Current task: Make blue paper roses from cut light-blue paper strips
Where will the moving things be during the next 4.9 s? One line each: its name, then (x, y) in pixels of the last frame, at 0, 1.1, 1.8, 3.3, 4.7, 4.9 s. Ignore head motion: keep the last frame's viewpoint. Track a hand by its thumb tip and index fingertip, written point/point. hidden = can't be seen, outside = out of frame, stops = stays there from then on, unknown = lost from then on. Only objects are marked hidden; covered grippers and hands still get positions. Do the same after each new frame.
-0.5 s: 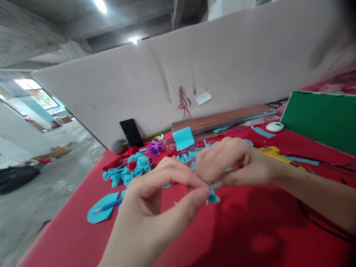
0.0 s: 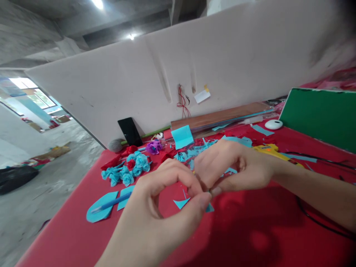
light-blue paper rose: (210, 207) (211, 194) (207, 180) (180, 155) (191, 184) (196, 181)
light-blue paper petal: (125, 197) (125, 197) (125, 197) (130, 194) (163, 172) (165, 164)
left hand: (205, 192)/(202, 208) (200, 186)/(200, 201) (193, 170)/(199, 183) (141, 182)/(142, 186) (166, 176)/(162, 173) (170, 167)/(162, 151)
right hand: (211, 198)/(209, 205) (210, 189)/(203, 197) (203, 176)/(202, 185) (187, 157)/(184, 166) (193, 174)/(182, 187) (197, 167)/(186, 181)

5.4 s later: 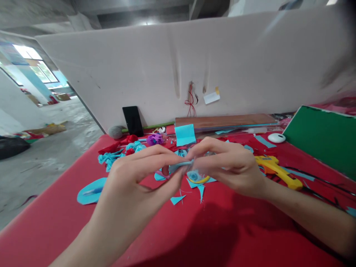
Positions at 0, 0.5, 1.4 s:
light-blue paper rose: (194, 175) (187, 180) (186, 162)
light-blue paper petal: (180, 165) (181, 163) (178, 158)
left hand: (185, 168)/(192, 167) (186, 166)/(187, 158) (184, 165)/(193, 163)
right hand: (202, 169)/(192, 178) (195, 177)/(185, 182) (191, 168)/(186, 179)

